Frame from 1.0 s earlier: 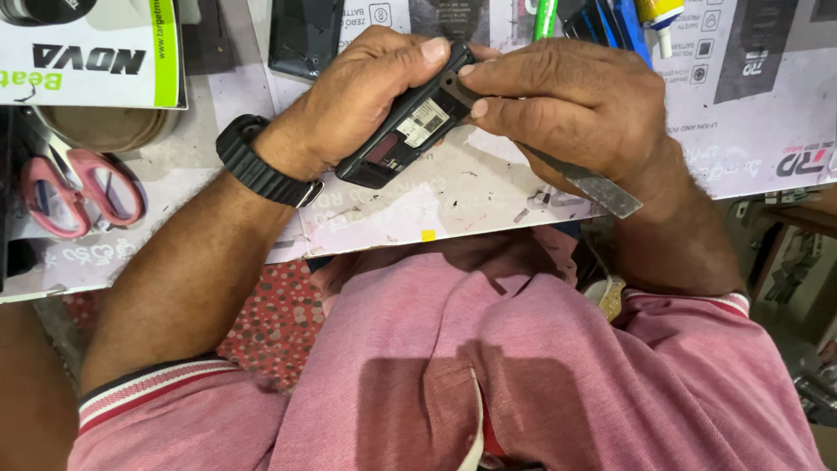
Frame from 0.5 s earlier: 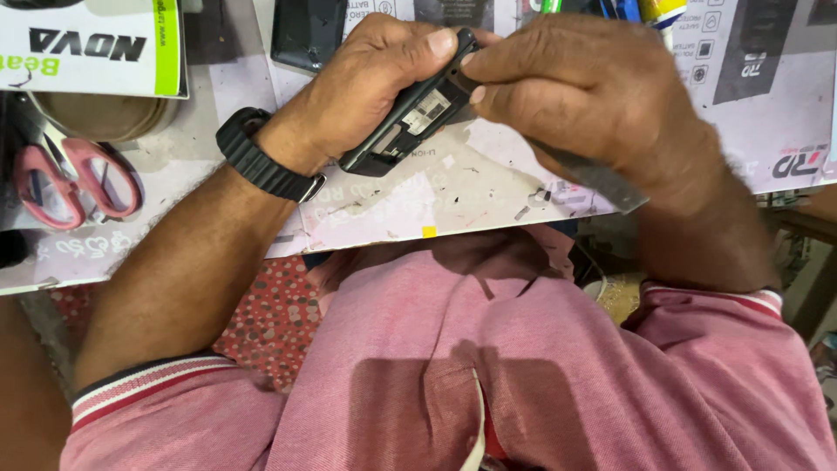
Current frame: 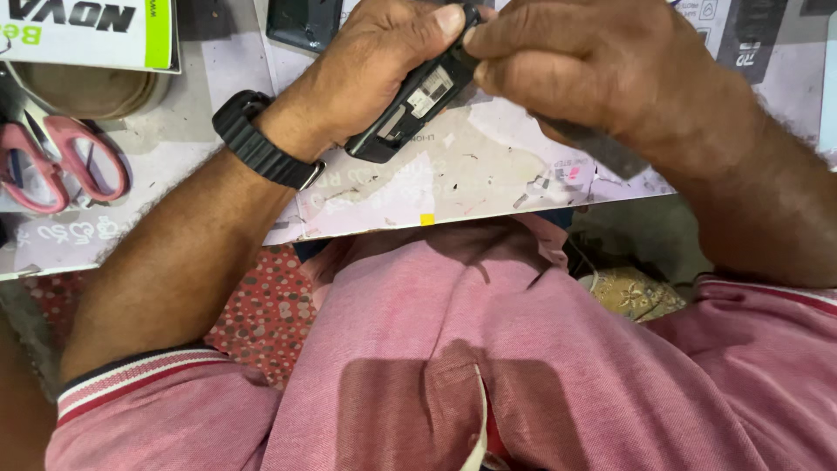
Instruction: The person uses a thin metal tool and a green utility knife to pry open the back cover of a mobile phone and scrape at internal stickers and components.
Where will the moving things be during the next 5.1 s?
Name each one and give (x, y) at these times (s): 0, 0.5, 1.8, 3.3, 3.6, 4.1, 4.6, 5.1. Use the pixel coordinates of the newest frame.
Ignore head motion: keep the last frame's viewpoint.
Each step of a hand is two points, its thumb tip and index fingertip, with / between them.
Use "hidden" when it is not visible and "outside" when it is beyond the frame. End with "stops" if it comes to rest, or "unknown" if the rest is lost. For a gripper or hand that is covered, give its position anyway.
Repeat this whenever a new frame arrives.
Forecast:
black mobile phone: (418, 89) (425, 92) (413, 104) (423, 109) (425, 109) (420, 112) (421, 116) (432, 114)
thin flat metal tool: (552, 115) hidden (555, 136) (561, 104) (565, 42) (570, 114) (523, 170) (498, 178)
left hand: (451, 11)/(485, 41) (456, 27)/(450, 88) (466, 35)/(471, 75) (467, 38)/(471, 69) (474, 40)/(473, 75) (479, 56)/(467, 82) (480, 61)/(444, 86) (477, 47)/(469, 77)
right hand: (501, 77)/(503, 70) (487, 36)/(487, 36) (473, 105)/(485, 106) (481, 81)/(485, 84) (482, 71)/(487, 63) (474, 95)/(484, 89) (463, 140)/(457, 134) (444, 140)/(444, 135)

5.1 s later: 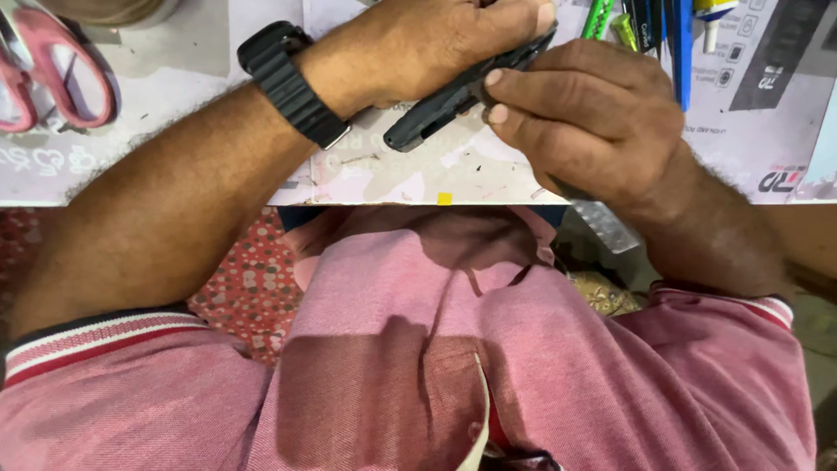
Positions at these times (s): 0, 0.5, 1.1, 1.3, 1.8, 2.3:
black mobile phone: (468, 86) (462, 86) (461, 51) (453, 38) (423, 2) hidden
thin flat metal tool: (555, 166) (601, 116) (621, 91) (627, 47) (562, 58) (568, 36)
left hand: (537, 17)/(515, 52) (536, 30)/(522, 61) outside outside outside unknown
right hand: (496, 115)/(503, 109) (502, 92)/(517, 86) (548, 88)/(569, 80) (526, 70)/(547, 59) (535, 106)/outside (559, 83)/outside

